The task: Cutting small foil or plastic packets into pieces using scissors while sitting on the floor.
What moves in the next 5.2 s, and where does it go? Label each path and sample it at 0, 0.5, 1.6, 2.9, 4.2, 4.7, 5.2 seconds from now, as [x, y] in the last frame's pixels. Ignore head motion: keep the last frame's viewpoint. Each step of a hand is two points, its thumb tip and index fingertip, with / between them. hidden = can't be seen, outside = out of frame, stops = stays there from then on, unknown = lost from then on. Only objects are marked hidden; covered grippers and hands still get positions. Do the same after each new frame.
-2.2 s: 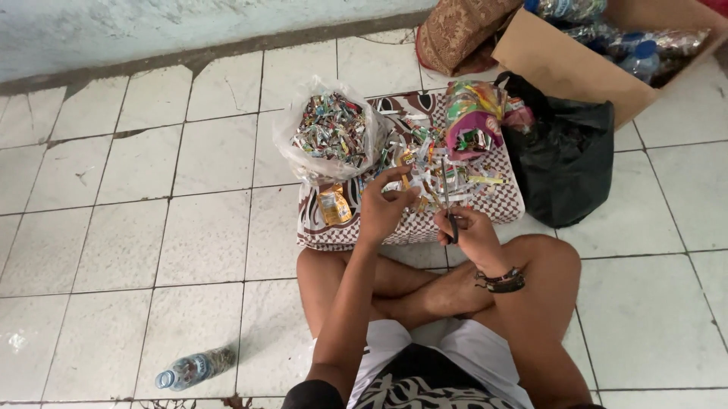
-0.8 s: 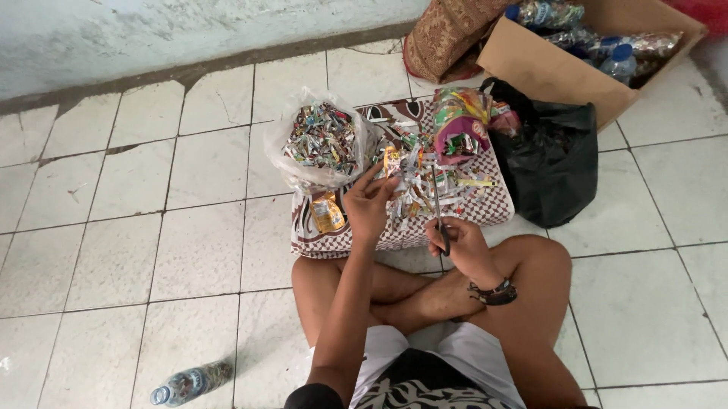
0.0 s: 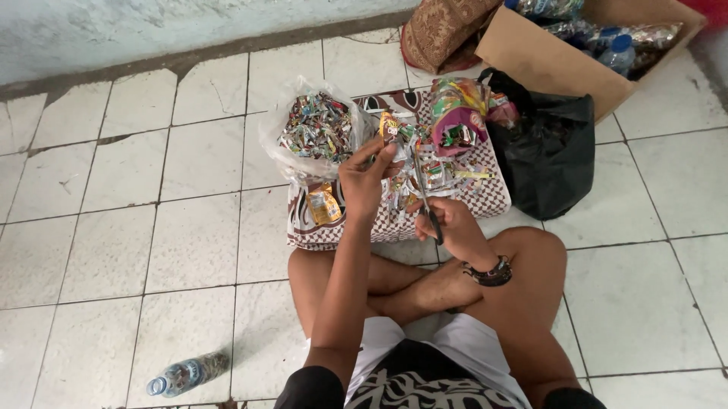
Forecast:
black-handled scissors: [425, 202] [423, 201] [450, 182] [449, 185] [435, 201] [436, 205] [435, 211]
small orange wrapper: [389, 127] [407, 136] [429, 141] [415, 148] [406, 150] [404, 154] [400, 153]
left hand: [393, 147]/[389, 140] [399, 151]/[395, 152] [420, 164]/[412, 156] [420, 158]/[408, 151] [401, 157]/[401, 151] [400, 163]/[402, 158] [395, 164]/[396, 157]
right hand: [411, 220]/[409, 210] [410, 223]/[409, 211] [445, 204]/[454, 184] [458, 204]/[459, 183] [434, 214]/[424, 217] [437, 217]/[425, 223] [434, 222]/[421, 228]

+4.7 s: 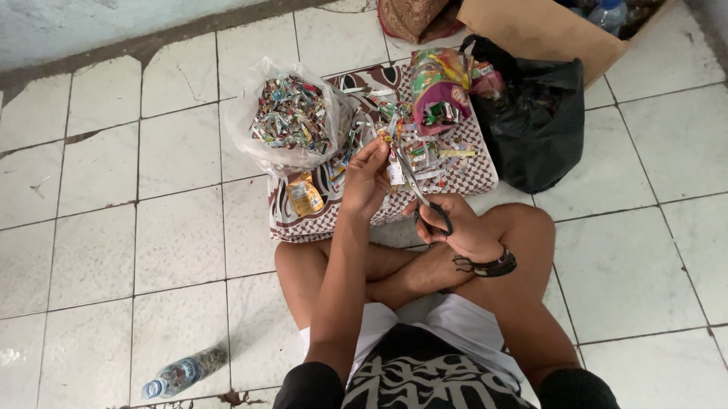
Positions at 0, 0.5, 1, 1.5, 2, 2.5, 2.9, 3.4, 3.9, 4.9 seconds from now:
black-handled scissors: [417, 193] [417, 200] [417, 200] [419, 197] [423, 195] [424, 200] [423, 204] [424, 204] [430, 206] [430, 207]
small orange wrapper: [384, 137] [380, 136] [378, 137] [384, 141] [389, 143] [389, 147] [389, 151] [386, 154] [389, 156] [396, 159]
left hand: [380, 148]/[382, 142] [376, 148]/[376, 141] [374, 146]/[375, 140] [382, 149]/[381, 141] [387, 151]/[384, 140] [383, 154]/[384, 147] [395, 155]/[391, 148] [399, 163]/[392, 150] [401, 167]/[396, 152] [409, 171]/[402, 164]
right hand: [420, 206]/[407, 213] [417, 212]/[405, 218] [416, 211]/[403, 217] [419, 207]/[405, 216] [418, 210]/[410, 211] [419, 219]/[414, 217] [413, 222]/[411, 220] [421, 218]/[413, 218] [423, 219]/[421, 225] [420, 220]/[421, 227]

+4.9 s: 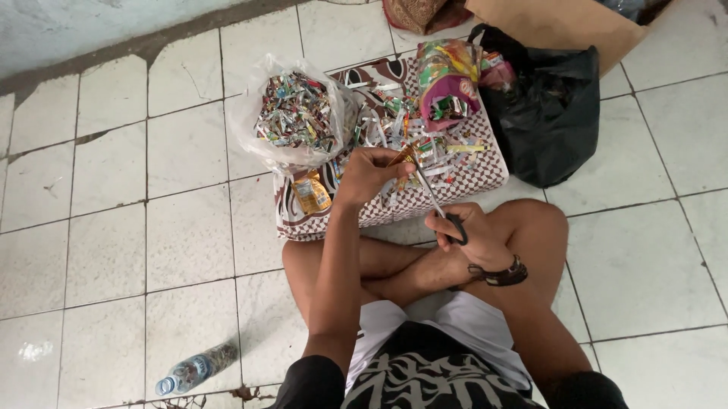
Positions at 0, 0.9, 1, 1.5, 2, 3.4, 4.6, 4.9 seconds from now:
black-handled scissors: [437, 206] [432, 208] [432, 208] [426, 205] [446, 201] [443, 128] [456, 121] [445, 126]
small orange wrapper: [402, 157] [405, 170] [405, 171] [394, 168] [380, 142] hidden hidden hidden
silver-white foil packet: hidden hidden hidden hidden hidden [416, 146] [420, 140] [394, 141]
left hand: [415, 170]/[408, 162] [411, 187]/[406, 175] [411, 186]/[406, 177] [406, 182]/[403, 157] [392, 144]/[385, 143] [419, 134]/[413, 134] [401, 149]/[398, 140] [388, 151]/[381, 143]
right hand: [427, 219]/[428, 226] [425, 222]/[437, 233] [424, 223]/[435, 231] [421, 226]/[423, 225] [435, 215]/[438, 217] [425, 145]/[428, 139] [432, 135]/[440, 127] [421, 144]/[428, 137]

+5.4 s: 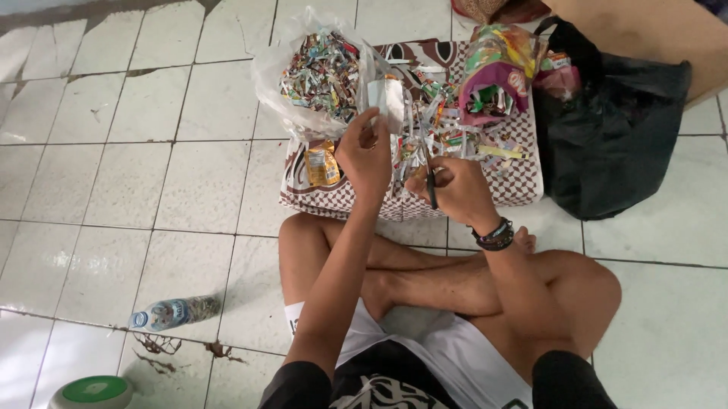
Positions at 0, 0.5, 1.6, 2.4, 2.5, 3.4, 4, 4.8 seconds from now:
black-handled scissors: [429, 167] [432, 167] [442, 160] [438, 159] [438, 159] [447, 150] [448, 151] [448, 161]
silver-white foil packet: [386, 103] [400, 96] [410, 97] [412, 95] [413, 97] [426, 110] [425, 116] [418, 110]
left hand: [381, 123]/[376, 111] [405, 119]/[388, 112] [421, 127]/[396, 106] [426, 122]/[396, 96] [427, 123]/[397, 97] [431, 138]/[412, 108] [431, 146]/[413, 114] [428, 139]/[406, 105]
right hand: [405, 181]/[418, 182] [413, 187]/[423, 188] [421, 176]/[426, 178] [420, 173]/[424, 173] [420, 172]/[421, 172] [428, 165]/[432, 167] [428, 165]/[432, 166] [429, 172]/[428, 176]

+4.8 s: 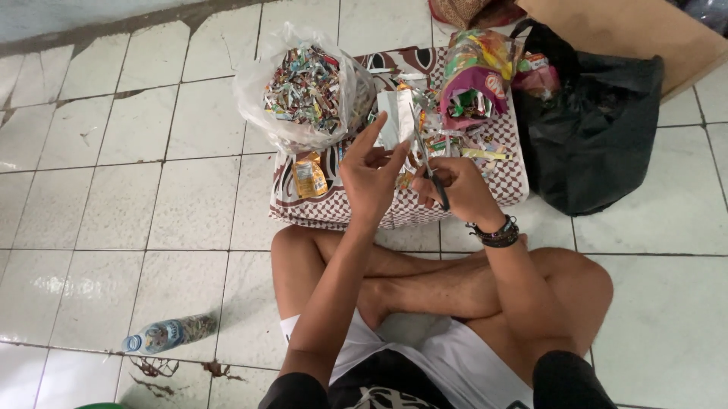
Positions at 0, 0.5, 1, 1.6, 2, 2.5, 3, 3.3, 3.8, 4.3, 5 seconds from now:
black-handled scissors: [428, 166] [440, 155] [439, 150] [419, 166] [420, 167] [422, 165] [422, 165] [424, 162] stops
silver-white foil packet: [395, 118] [418, 132] [414, 128] [382, 105] [388, 106] [391, 108] [388, 108] [391, 112] [401, 123] [410, 133] [395, 125]
left hand: [407, 146]/[383, 114] [417, 161]/[404, 126] [417, 160]/[400, 126] [397, 131]/[386, 118] [400, 135]/[390, 121] [401, 136]/[390, 117] [401, 137]/[389, 117] [404, 138]/[392, 117] [412, 151]/[401, 129] [418, 165]/[407, 142] [406, 151]/[395, 133]
right hand: [410, 178]/[411, 182] [420, 163]/[420, 167] [421, 163]/[425, 167] [403, 186]/[407, 177] [403, 185]/[408, 179] [407, 180]/[408, 178] [407, 182]/[409, 178] [409, 179]/[412, 176] [412, 176]/[415, 173] [416, 172]/[419, 172] [417, 178]/[417, 178]

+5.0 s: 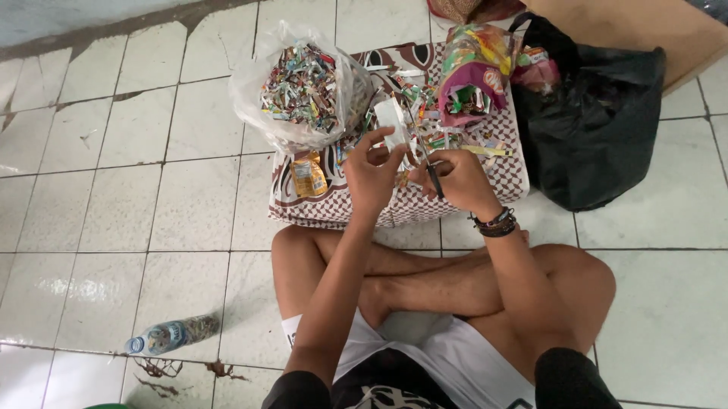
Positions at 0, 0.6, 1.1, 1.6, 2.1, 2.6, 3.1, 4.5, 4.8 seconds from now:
silver-white foil packet: [391, 123] [385, 113] [384, 107] [383, 106] [382, 106] [383, 106] [382, 108] [399, 115] [403, 120]
left hand: [403, 149]/[392, 131] [402, 143]/[387, 125] [393, 137]/[388, 117] [391, 137]/[389, 117] [390, 137]/[388, 116] [390, 135]/[389, 112] [387, 134]/[384, 112] [400, 142]/[396, 110] [407, 148]/[405, 116]

